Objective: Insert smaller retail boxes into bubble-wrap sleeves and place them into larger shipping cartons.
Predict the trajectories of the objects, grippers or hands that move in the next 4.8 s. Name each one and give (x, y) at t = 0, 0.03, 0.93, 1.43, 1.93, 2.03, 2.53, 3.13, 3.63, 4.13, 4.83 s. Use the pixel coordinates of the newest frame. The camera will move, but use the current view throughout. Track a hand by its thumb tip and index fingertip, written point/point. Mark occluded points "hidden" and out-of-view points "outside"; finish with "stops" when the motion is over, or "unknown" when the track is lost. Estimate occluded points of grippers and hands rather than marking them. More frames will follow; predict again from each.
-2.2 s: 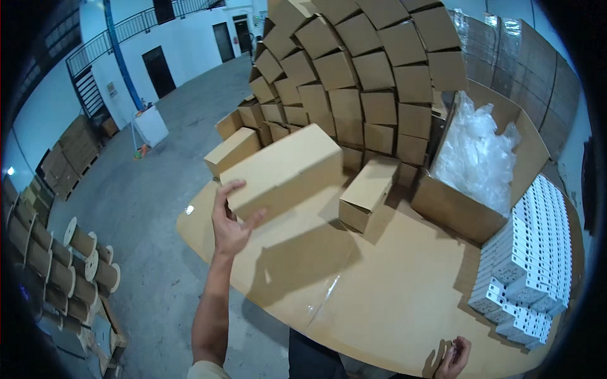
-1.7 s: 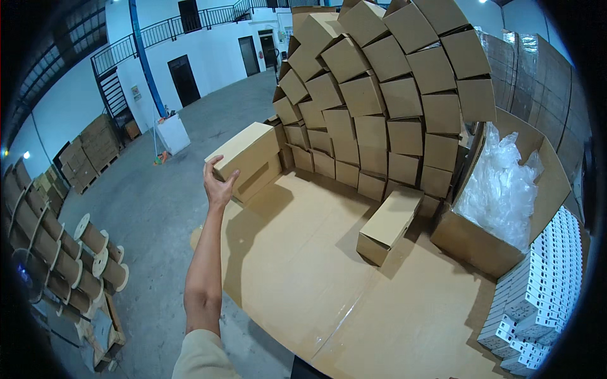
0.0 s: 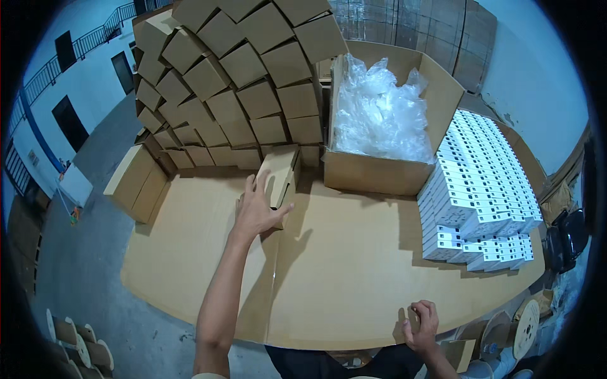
brown cardboard carton with flaps: (278, 182) (278, 182) (314, 231) (317, 233) (321, 231) (319, 231) (319, 229) (310, 208) (309, 208) (323, 207) (323, 207)
left hand: (283, 202)/(261, 170) (288, 206)/(268, 174) (251, 231)/(263, 226) (319, 303)/(311, 281) (317, 286)/(330, 268) (316, 292)/(325, 283) (336, 296)/(282, 277) (330, 246)/(280, 239) (326, 249)/(279, 238) (361, 285)/(360, 266) (366, 257)/(373, 240)
right hand: (407, 322)/(415, 308) (406, 322)/(415, 308) (332, 257)/(334, 243) (341, 214)/(348, 192) (341, 182)/(342, 181) (342, 176)/(343, 176) (346, 183)/(350, 180) (367, 250)/(369, 240) (366, 251)/(367, 242) (375, 264)/(378, 243) (482, 239)/(487, 222)

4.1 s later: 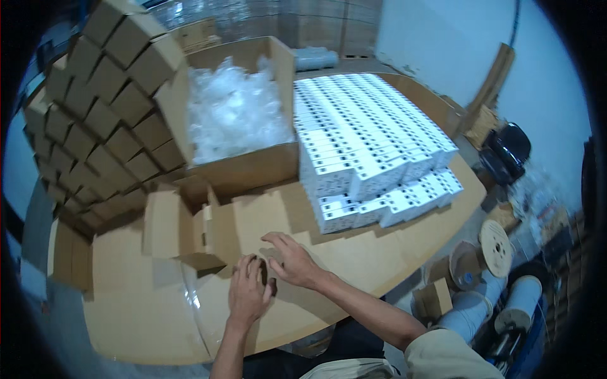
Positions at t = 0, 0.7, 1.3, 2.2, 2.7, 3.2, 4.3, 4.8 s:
small white retail box: (378, 182) (378, 182) (393, 192) (254, 188) (260, 199) stops
left hand: (272, 281)/(261, 264) (266, 253)/(265, 236) (264, 251)/(265, 240) (250, 204)/(239, 194) (253, 214)/(246, 202) (249, 216)/(236, 199) (254, 86)/(258, 73) (233, 73)/(223, 65)
right hand: (273, 258)/(266, 237) (383, 194)/(379, 176) (388, 203)/(380, 190) (273, 205)/(273, 196) (280, 210)/(285, 204) (286, 214)/(287, 199) stops

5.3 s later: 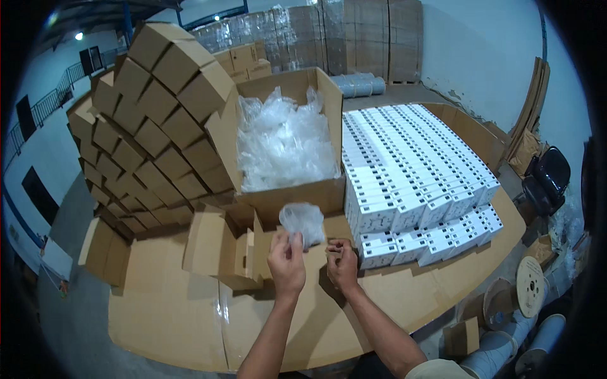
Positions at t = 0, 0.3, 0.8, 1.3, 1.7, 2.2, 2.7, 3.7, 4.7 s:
clear bubble-wrap sleeve: (302, 224) (311, 258) (304, 266) (308, 262) (301, 262) (312, 270) (309, 274) (310, 265) (315, 275)
left hand: (296, 235)/(298, 234) (303, 265)/(307, 267) (279, 262)/(290, 266) (290, 261)/(293, 276) (279, 260)/(287, 267) (290, 261)/(294, 269) (284, 256)/(291, 264) (297, 262)/(300, 266) (299, 263)/(300, 268)
right hand: (334, 252)/(335, 244) (316, 261)/(320, 255) (321, 255)/(321, 261) (327, 250)/(323, 257) (315, 265)/(321, 265) (328, 249)/(327, 256) (329, 250)/(328, 256) (324, 251)/(328, 259) (322, 256)/(324, 248)

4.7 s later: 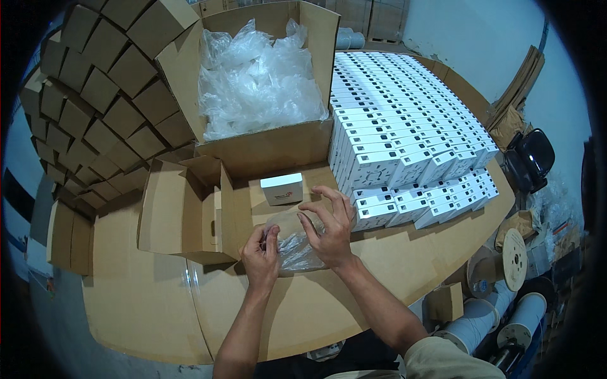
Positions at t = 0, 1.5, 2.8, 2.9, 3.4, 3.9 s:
small white retail box: (282, 189) (282, 189) (283, 167) (282, 174) (287, 196) (289, 213)
clear bubble-wrap sleeve: (296, 241) (284, 242) (284, 233) (284, 234) (283, 238) (292, 241)
left hand: (276, 227)/(277, 233) (297, 245)/(275, 224) (293, 242)/(272, 225) (294, 241)/(272, 225) (292, 241)/(272, 226) (299, 241)/(283, 228)
right hand: (304, 217)/(306, 207) (284, 240)/(271, 221) (305, 179)/(313, 170) (305, 183)/(313, 174) (308, 191)/(315, 183) (307, 199)/(310, 190)

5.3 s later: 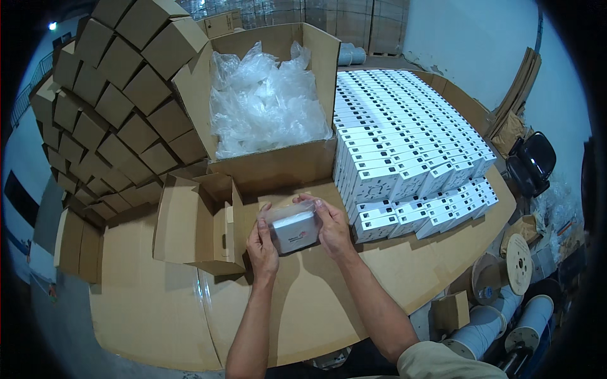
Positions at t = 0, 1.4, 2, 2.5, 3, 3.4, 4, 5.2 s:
small white retail box: (295, 231) (294, 228) (293, 229) (294, 225) (293, 226) (288, 229) (213, 188) (214, 193)
clear bubble-wrap sleeve: (293, 227) (292, 225) (290, 225) (292, 225) (291, 226) (287, 229) (209, 186) (213, 191)
left hand: (260, 219)/(269, 207) (273, 218)/(272, 223) (273, 217)/(266, 218) (295, 232)/(296, 220) (293, 227)/(282, 217) (295, 228)/(281, 215) (309, 298)/(285, 271) (307, 303)/(284, 276)
right hand: (316, 201)/(301, 197) (306, 211)/(308, 213) (308, 221)/(298, 214) (307, 222)/(300, 214) (308, 218)/(302, 210) (309, 226)/(300, 213) (242, 188)/(237, 173) (230, 188)/(233, 184)

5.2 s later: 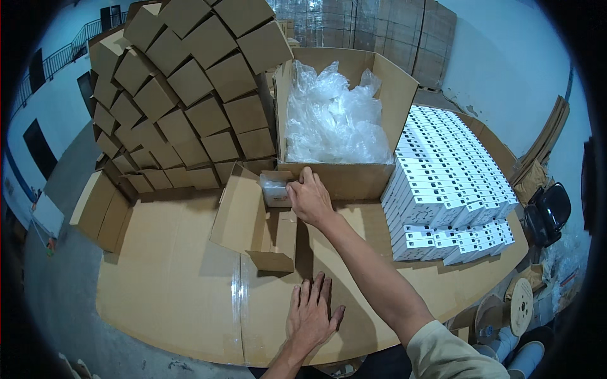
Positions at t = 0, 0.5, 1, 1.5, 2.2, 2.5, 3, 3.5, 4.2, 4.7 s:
small white retail box: (420, 212) (420, 212) (420, 212) (420, 212) (426, 218) (392, 226) (345, 224) (339, 205) (341, 210) (347, 211)
left hand: (342, 308)/(326, 280) (345, 302)/(329, 275) (341, 256)/(331, 231) unknown
right hand: (291, 190)/(293, 187) (292, 196)/(295, 182) (382, 235)/(384, 210) (424, 220)/(423, 204) (424, 226)/(420, 215) (398, 234)/(395, 224) (356, 233)/(364, 216) (351, 215)/(355, 206) (354, 224)/(359, 209) (361, 232)/(367, 214)

